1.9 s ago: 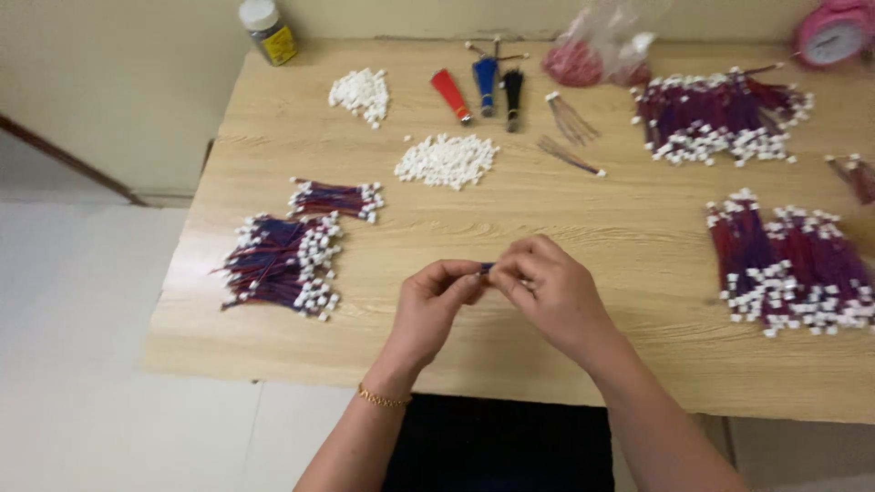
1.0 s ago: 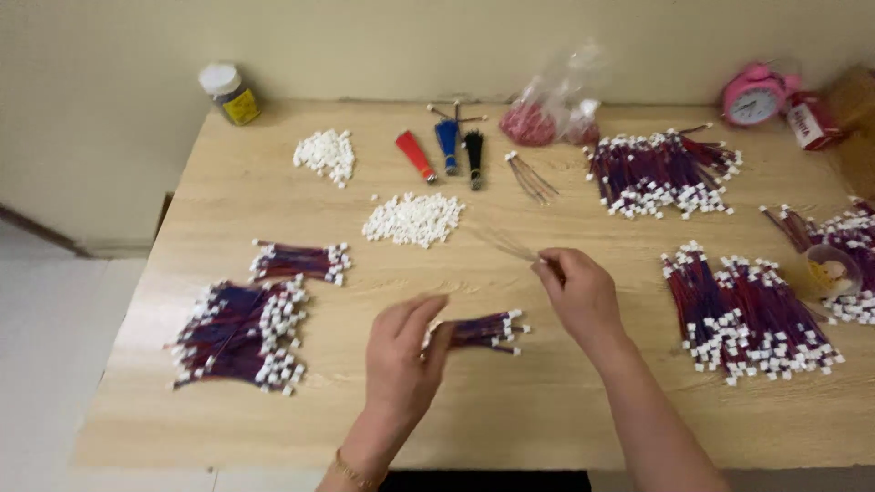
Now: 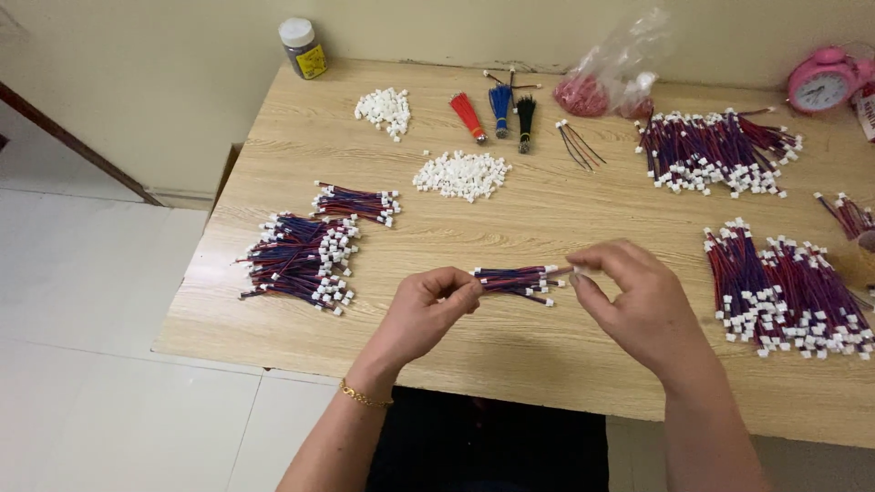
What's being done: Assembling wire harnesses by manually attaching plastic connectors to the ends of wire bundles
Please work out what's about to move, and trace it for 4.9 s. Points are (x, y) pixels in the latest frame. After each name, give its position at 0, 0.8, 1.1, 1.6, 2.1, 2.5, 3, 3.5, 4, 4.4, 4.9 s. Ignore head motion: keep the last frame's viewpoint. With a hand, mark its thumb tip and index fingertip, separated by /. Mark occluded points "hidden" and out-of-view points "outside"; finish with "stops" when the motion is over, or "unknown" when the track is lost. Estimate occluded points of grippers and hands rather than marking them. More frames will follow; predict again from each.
red, blue and black wire harness: (526, 279) (506, 278) (508, 284) (503, 280) (494, 273) (523, 254) (527, 246) (529, 257) (510, 286) (509, 292) (498, 292)
left hand: (477, 289)/(481, 292) (473, 271)/(480, 269) (492, 282)/(494, 281) (483, 274)/(490, 279) (482, 271)/(483, 272) (477, 212)/(466, 202) (474, 204)/(466, 198) (467, 225)/(472, 217) (478, 278)/(491, 273) stops
right hand: (579, 275)/(572, 260) (525, 285)/(519, 286) (521, 289)/(516, 294) (514, 280)/(510, 287) (502, 275)/(497, 273) (514, 257)/(515, 260) (520, 249)/(519, 254) (523, 257)/(524, 262) (510, 287)/(516, 292) (510, 294)/(514, 301) (502, 290)/(505, 299)

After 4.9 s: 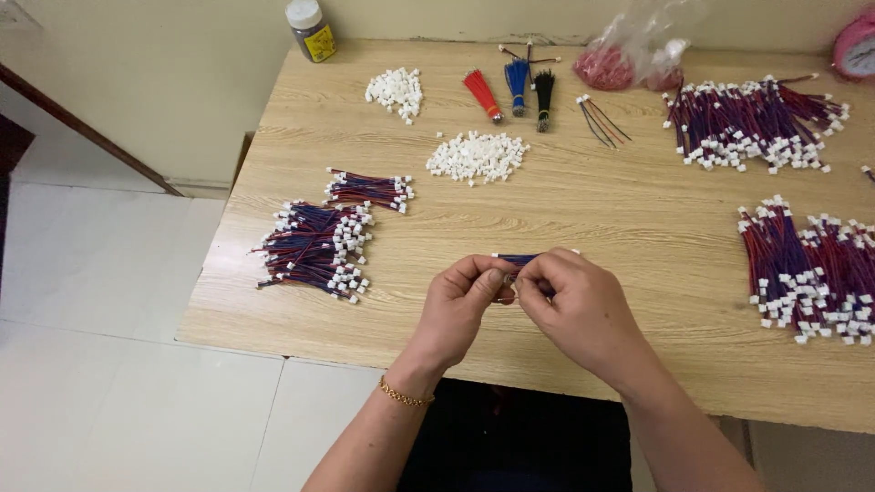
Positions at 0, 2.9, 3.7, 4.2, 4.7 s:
red, blue and black wire harness: (517, 283) (370, 422) stops
right hand: (522, 282)/(525, 291) (448, 426)/(443, 413) (434, 389)/(433, 388) (431, 386)/(429, 385) (409, 380)/(375, 370)

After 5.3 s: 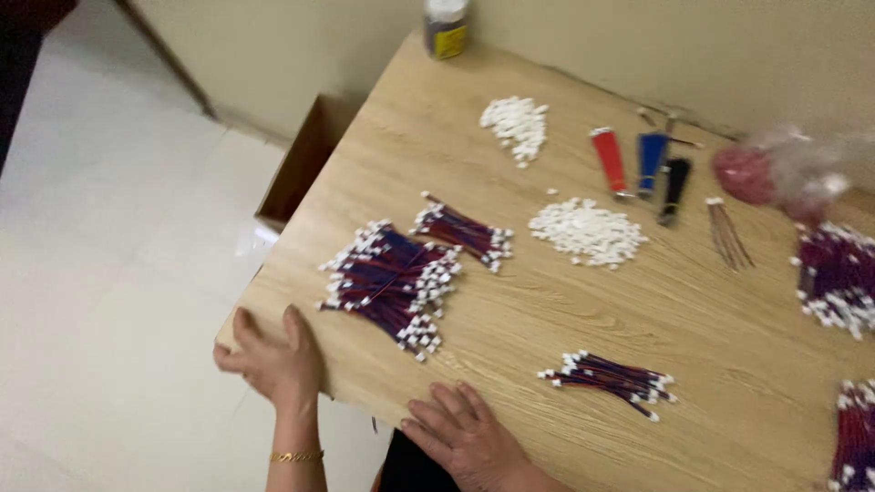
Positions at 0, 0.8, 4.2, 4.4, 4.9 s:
right hand: (432, 442)/(406, 423) (427, 438)/(413, 431) (569, 346)/(565, 344) (575, 346)/(568, 340) (574, 352)/(567, 344)

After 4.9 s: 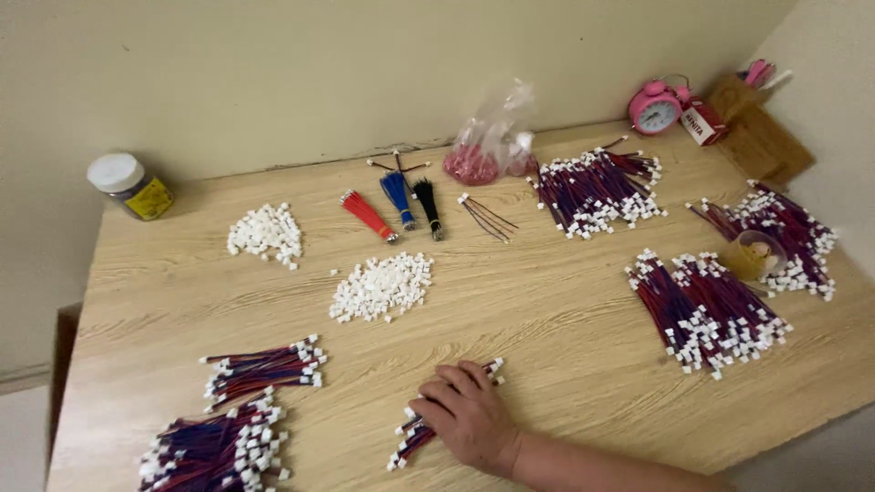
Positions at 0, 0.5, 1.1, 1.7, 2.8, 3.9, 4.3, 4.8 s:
red, blue and black wire harness: hidden hidden (430, 315) (505, 342) (524, 335) (472, 371) (471, 368) (483, 352)
right hand: (422, 410)/(415, 406) (426, 412)/(414, 401) (494, 321)/(479, 301) (516, 337)/(503, 321) (571, 298)/(574, 300) (487, 378)/(484, 380) (480, 367)/(474, 355) (476, 358)/(476, 356)

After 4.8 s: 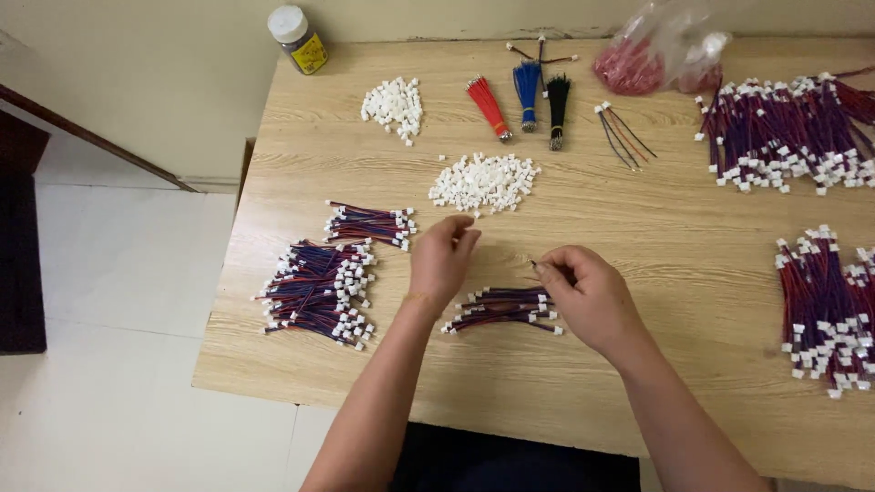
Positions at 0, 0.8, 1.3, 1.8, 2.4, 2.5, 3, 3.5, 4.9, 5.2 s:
red, blue and black wire harness: (550, 269) (551, 279) (551, 304) (542, 301) (539, 303) (538, 304) (535, 309) (539, 309) stops
small white plastic connector: hidden (508, 258) (523, 289) (521, 293) (519, 295) (516, 295) (514, 299) (519, 301) (523, 307) (521, 308)
left hand: (483, 235)/(477, 227) (504, 259)/(504, 243) (516, 292)/(520, 277) (513, 294)/(518, 280) (509, 299)/(514, 284) (507, 299)/(513, 285) (509, 301)/(511, 289) (515, 302)/(518, 290) (522, 307)/(525, 295) (520, 310)/(523, 295)
right hand: (540, 273)/(542, 271) (544, 282)/(543, 285) (545, 305)/(550, 310) (540, 308)/(545, 314) (535, 311)/(540, 317) (534, 311)/(538, 318) (535, 319)/(540, 323) (539, 317)/(544, 319) stops

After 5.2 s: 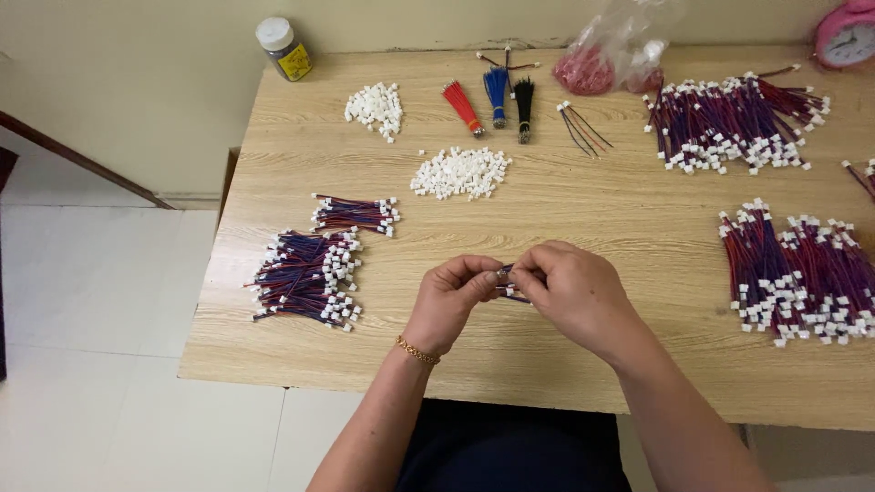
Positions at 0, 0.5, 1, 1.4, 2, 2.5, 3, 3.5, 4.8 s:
red, blue and black wire harness: (515, 276) (515, 275) (518, 271) (514, 272) (511, 265) (512, 266) (510, 267) (498, 265) hidden
left hand: (497, 275)/(500, 264) (497, 273)/(500, 262) (499, 271)/(502, 259) (500, 270)/(503, 260) (488, 259)/(491, 252) (487, 263)/(492, 254) (488, 265)/(491, 255) (455, 266)/(456, 259) (456, 268)/(456, 254)
right hand: (519, 274)/(522, 278) (518, 279)/(521, 281) (521, 274)/(519, 280) (513, 270)/(515, 277) (510, 274)/(508, 272) (512, 266)/(517, 273) (505, 265)/(511, 270) (533, 270)/(535, 245) (587, 117)/(593, 119)

